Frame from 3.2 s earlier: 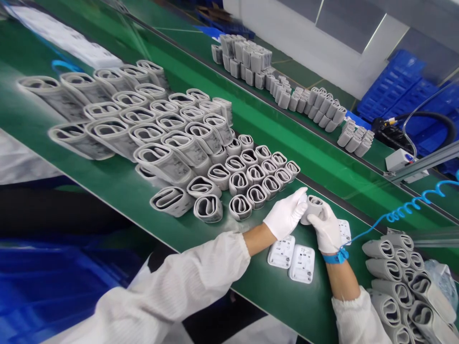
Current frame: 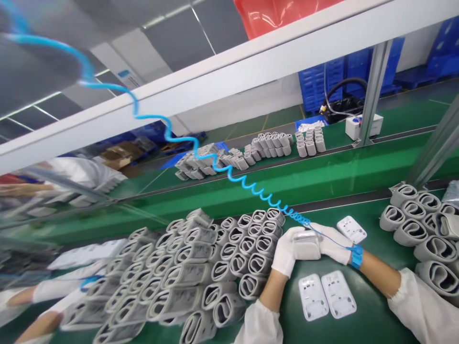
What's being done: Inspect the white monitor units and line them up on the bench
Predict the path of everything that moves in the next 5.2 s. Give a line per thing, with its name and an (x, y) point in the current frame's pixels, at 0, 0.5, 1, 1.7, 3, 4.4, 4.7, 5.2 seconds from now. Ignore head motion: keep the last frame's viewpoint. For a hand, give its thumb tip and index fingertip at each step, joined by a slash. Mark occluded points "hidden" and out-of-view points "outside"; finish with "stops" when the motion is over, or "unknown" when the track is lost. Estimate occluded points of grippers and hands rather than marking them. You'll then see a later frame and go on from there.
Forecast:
white monitor unit with grey cuff: (306, 246) (307, 247) (309, 219) (325, 215) (357, 176) stops
rolled grey cuff: hidden hidden hidden hidden hidden (316, 233) (318, 241) (319, 245)
rolled grey cuff: hidden hidden hidden hidden (269, 232) (298, 235) stops
left hand: (304, 232)/(304, 233) (307, 241)/(306, 228) (304, 228)/(291, 214) (323, 247)/(296, 208) (280, 236)/(286, 222) (300, 241)/(295, 222) (304, 240)/(290, 228) (299, 244)/(295, 231)

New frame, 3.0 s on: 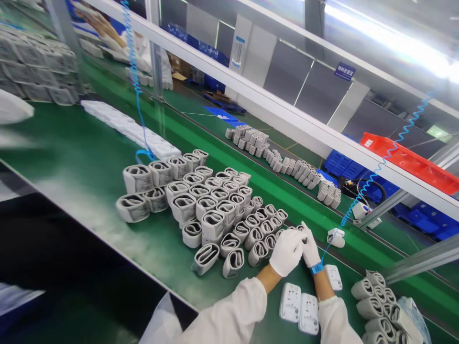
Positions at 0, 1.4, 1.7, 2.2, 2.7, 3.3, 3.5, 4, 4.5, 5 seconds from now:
white monitor unit: (290, 302) (290, 302) (290, 302) (290, 302) (290, 302) (290, 302) (290, 302) (289, 306) (288, 287) (307, 273)
rolled grey cuff: hidden (310, 261) (314, 266) (310, 270) (309, 269) (312, 264) (313, 258) (310, 250) (314, 251) (322, 258)
rolled grey cuff: (293, 233) (297, 252) (297, 253) (297, 253) (297, 252) (295, 240) stops
left hand: (299, 242)/(309, 236) (296, 257)/(300, 241) (299, 259)/(294, 243) (295, 260)/(295, 248) (293, 259)/(301, 249) (295, 245)/(295, 229) (297, 240)/(296, 227) (284, 319)/(297, 284) (276, 300)/(292, 271) (308, 266)/(305, 262)

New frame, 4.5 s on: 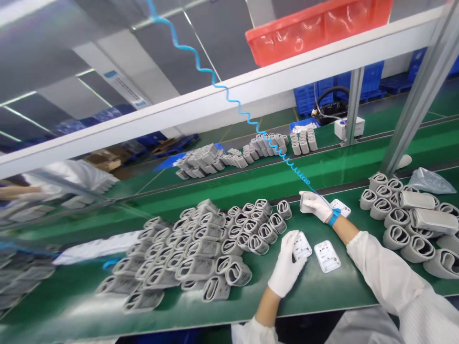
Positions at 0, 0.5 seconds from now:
white monitor unit: (301, 247) (309, 226)
rolled grey cuff: (306, 204) (317, 202)
left hand: (298, 261)/(298, 233) (308, 219)/(305, 217)
right hand: (302, 202)/(301, 194) (307, 207)/(312, 191)

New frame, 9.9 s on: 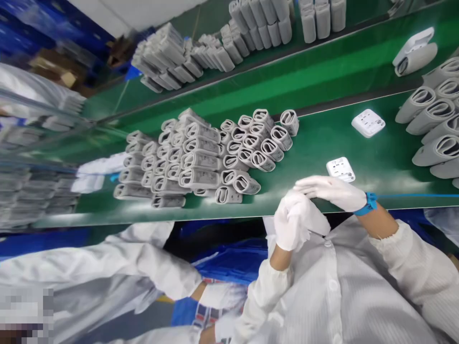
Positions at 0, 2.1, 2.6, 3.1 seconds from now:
white cloth: (314, 220) hidden (292, 201) (341, 184)
right hand: (312, 196)/(297, 185) (313, 246)/(274, 223) unknown

